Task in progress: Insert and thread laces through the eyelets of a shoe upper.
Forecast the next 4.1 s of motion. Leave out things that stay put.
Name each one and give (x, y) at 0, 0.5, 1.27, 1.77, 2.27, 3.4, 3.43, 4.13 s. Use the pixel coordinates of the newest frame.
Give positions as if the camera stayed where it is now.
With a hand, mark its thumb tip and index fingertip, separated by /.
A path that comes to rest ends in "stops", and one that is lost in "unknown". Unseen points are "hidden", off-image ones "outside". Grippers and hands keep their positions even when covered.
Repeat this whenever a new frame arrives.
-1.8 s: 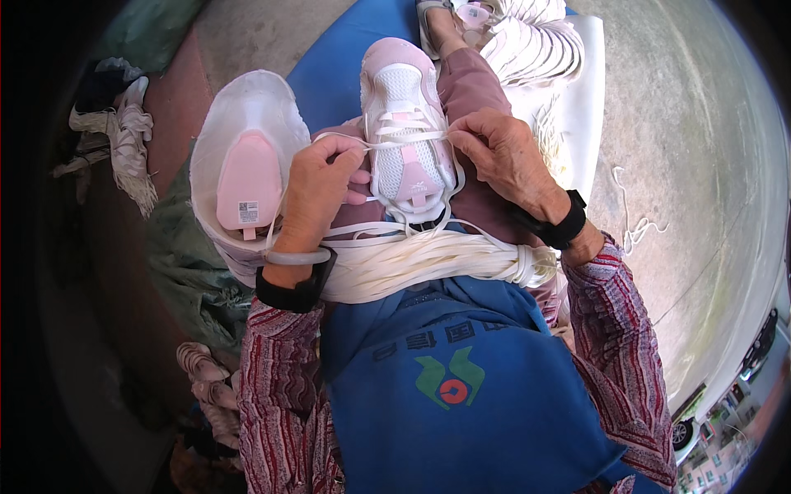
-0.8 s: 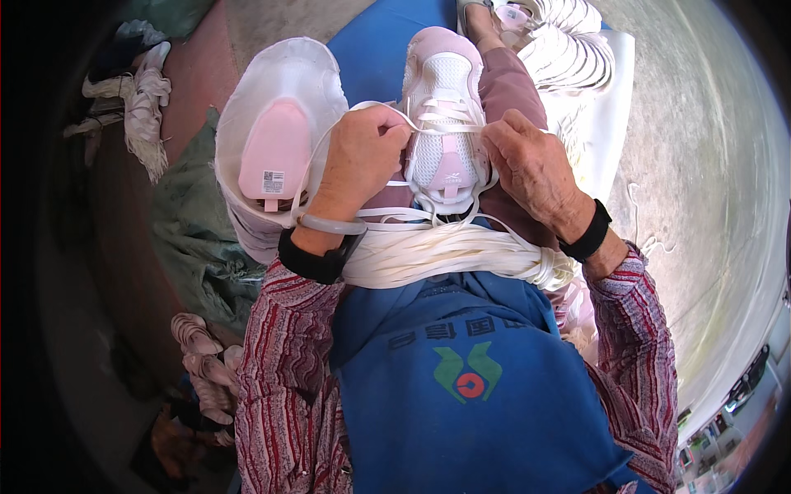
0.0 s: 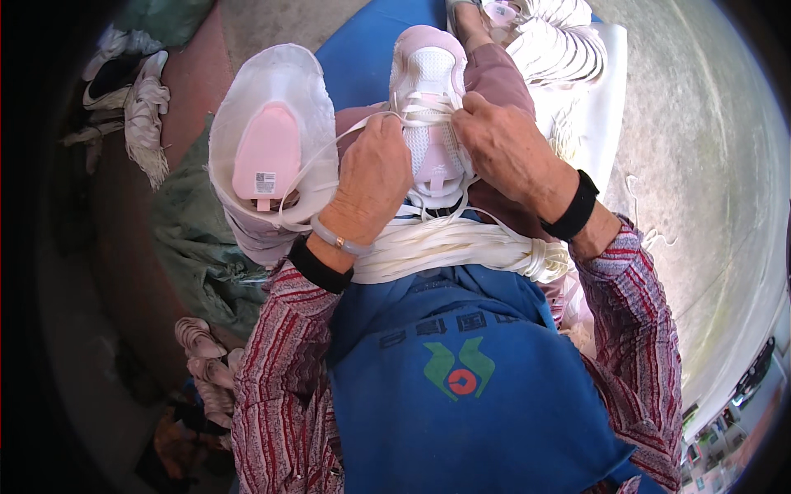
flat white shoelace: (428, 117) (426, 107) (429, 103) (426, 104) (417, 104) (427, 99) (428, 99) (446, 134)
left hand: (400, 141)/(395, 134) (408, 125)/(395, 110) (414, 133)/(408, 123) (417, 131)/(407, 116) (408, 139)/(388, 113) (400, 126)/(393, 125) (405, 129)/(394, 128) (525, 287)/(515, 279)
right hand: (471, 136)/(470, 126) (469, 126)/(472, 120) (456, 145)/(469, 128) (458, 133)/(462, 116) (436, 153)/(433, 141) (423, 148)/(431, 137) (430, 151)/(440, 144) (496, 172)/(471, 213)

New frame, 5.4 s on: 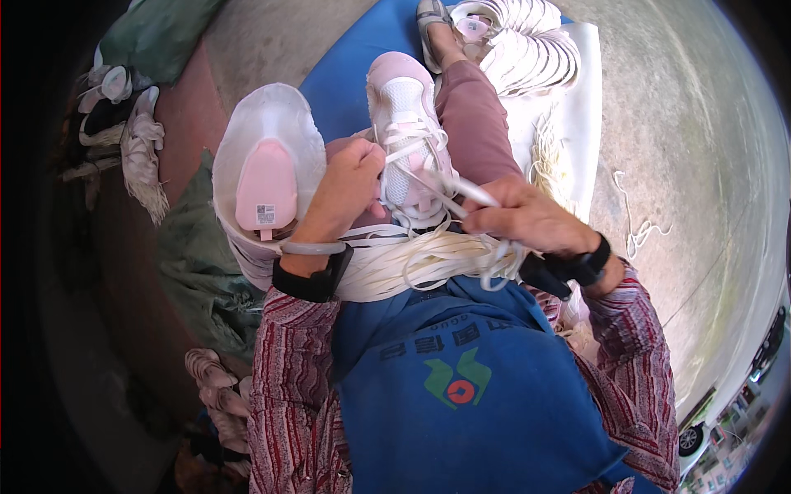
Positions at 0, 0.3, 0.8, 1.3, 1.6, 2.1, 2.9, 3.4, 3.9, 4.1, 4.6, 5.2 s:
flat white shoelace: (417, 153) (423, 159) (422, 137) (418, 142) (405, 125) (415, 144) (419, 139) (410, 142) (412, 141) (425, 146) (424, 144) (433, 146)
left hand: (383, 152)/(386, 162) (389, 174)/(378, 172) (372, 139)/(369, 135) (385, 155)/(383, 137) (389, 159)/(392, 140) (379, 150)/(369, 154) (399, 171)/(382, 185) (409, 196)/(419, 216) (408, 195)/(427, 204) (409, 202)/(426, 203) (404, 195)/(417, 204) (390, 176)/(403, 195)
right hand: (471, 223)/(472, 230) (497, 232)/(502, 242) (497, 169)/(488, 204) (467, 163)/(476, 159) (425, 139)/(431, 134) (459, 132)/(464, 141) (449, 137)/(464, 145) (442, 211)/(447, 215) (467, 167)/(458, 176) (553, 163)/(522, 161) (713, 193)/(714, 124) unknown

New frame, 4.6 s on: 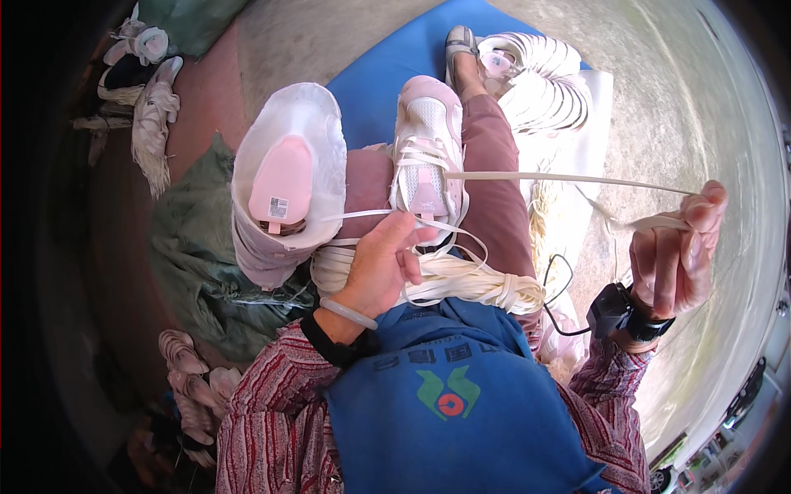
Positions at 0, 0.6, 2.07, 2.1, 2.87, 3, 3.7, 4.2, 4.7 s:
flat white shoelace: (447, 173) (448, 174) (416, 158) (417, 158) (425, 160) (427, 159) (420, 157) stops
left hand: (412, 216)/(422, 226) (400, 195)/(410, 215) (374, 209)/(384, 199) (383, 207)/(392, 202) (397, 187)/(396, 178) (395, 187)/(396, 179) (408, 195)/(396, 189) (418, 195)/(403, 177) (411, 188)/(404, 176)
right hand: (697, 246)/(706, 186) (785, 239)/(766, 194) (456, 169)/(456, 168) (463, 170)/(462, 172) (492, 177)/(486, 177) (473, 189)/(469, 185) (439, 184)/(438, 178) (440, 183)/(442, 179) (434, 176)/(435, 167)

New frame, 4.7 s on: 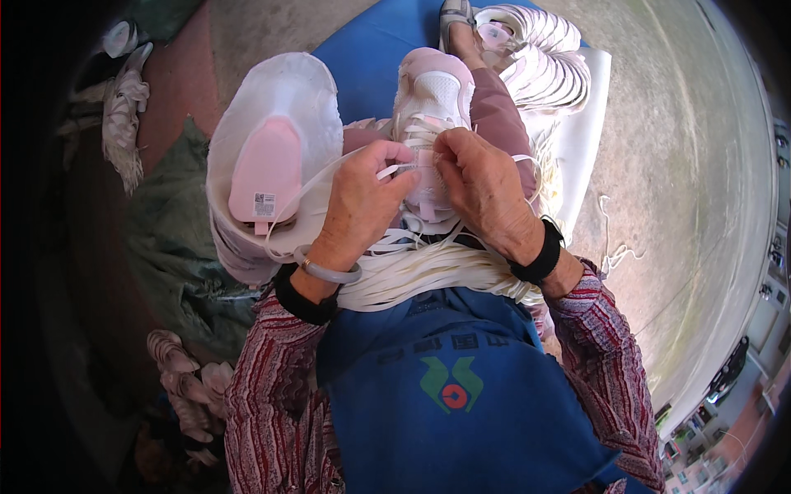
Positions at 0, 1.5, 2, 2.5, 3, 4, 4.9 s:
flat white shoelace: (423, 136) (426, 128) (424, 134) (431, 157) (414, 165) (470, 185) (450, 143)
left hand: (417, 173)/(407, 159) (409, 167)/(405, 159) (399, 172)/(394, 165) (346, 194)/(360, 201) (391, 192)/(383, 191) (58, 293)/(61, 297) (403, 163)/(393, 154)
right hand: (444, 160)/(444, 150) (448, 166)/(441, 144) (452, 182)/(443, 152) (343, 322)/(343, 304) (363, 391)/(322, 374) (735, 73)/(672, 59) (725, 126)/(701, 91)

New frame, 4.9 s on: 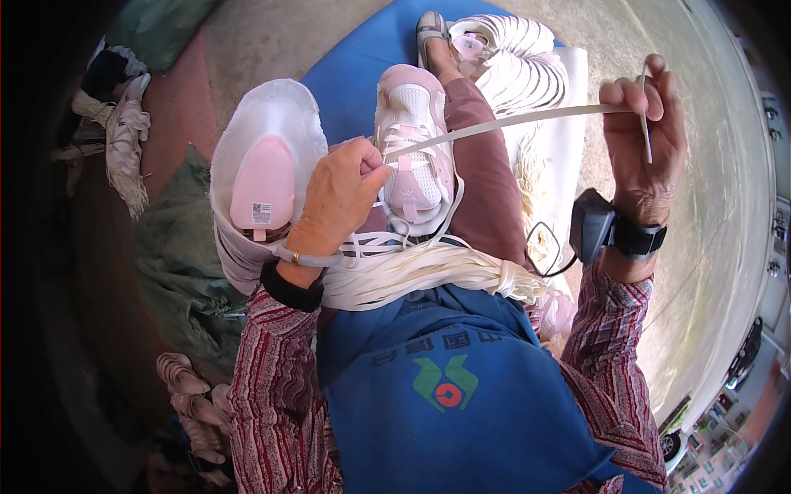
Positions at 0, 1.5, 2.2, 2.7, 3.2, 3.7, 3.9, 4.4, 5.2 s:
flat white shoelace: (417, 146) (407, 155) (398, 153) (390, 166) (391, 162) (403, 150) stops
left hand: (383, 172)/(374, 165) (346, 147)/(358, 147) (337, 192)/(343, 175) (388, 199)/(402, 196) (368, 171)/(370, 163) (390, 179)/(385, 176) (386, 179)/(384, 177) (390, 177)/(390, 175) (393, 169)/(389, 168)
right hand: (676, 81)/(646, 53) (464, 151)/(421, 135) (443, 180)/(419, 188) (419, 216)/(403, 230) (451, 197)/(422, 218) (426, 192)/(416, 215) (425, 193)/(416, 219) (423, 195)/(416, 227) (423, 191)/(418, 226)

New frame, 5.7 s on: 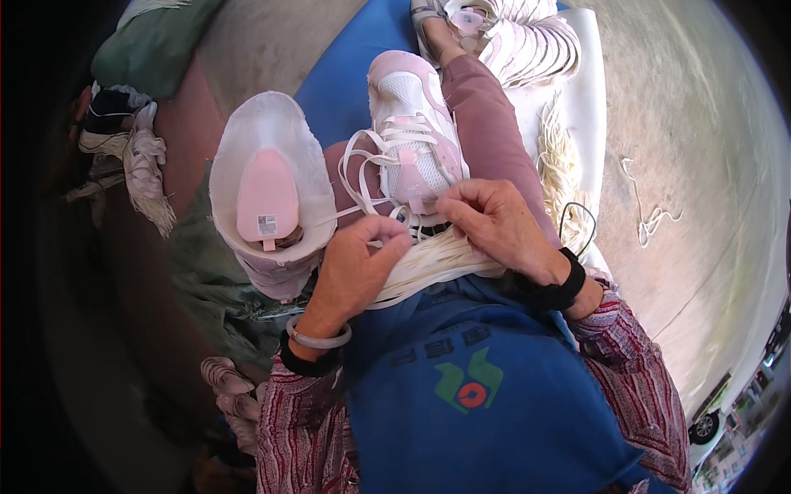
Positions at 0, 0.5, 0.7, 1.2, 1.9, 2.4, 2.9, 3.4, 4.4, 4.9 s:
flat white shoelace: (383, 148) (386, 152) (387, 149) (386, 144) (383, 146) (388, 140) (390, 141) (388, 145) (388, 148) (400, 144)
left hand: (401, 237)/(394, 223) (402, 209)/(411, 214) (399, 200)/(406, 205) (389, 159)/(409, 164) (399, 176)/(412, 178) (393, 156)/(412, 160) (396, 159)/(417, 154) (397, 161)/(418, 153) (129, 333)/(127, 315) (356, 171)/(370, 160)
right hand: (440, 200)/(437, 212) (428, 155)/(428, 152) (426, 161)/(426, 156) (424, 160)/(421, 152) (408, 165)/(403, 156) (428, 154)/(423, 142) (430, 157)/(428, 149) (436, 147)/(434, 145) (669, 140)/(664, 143) (447, 156)/(450, 150)

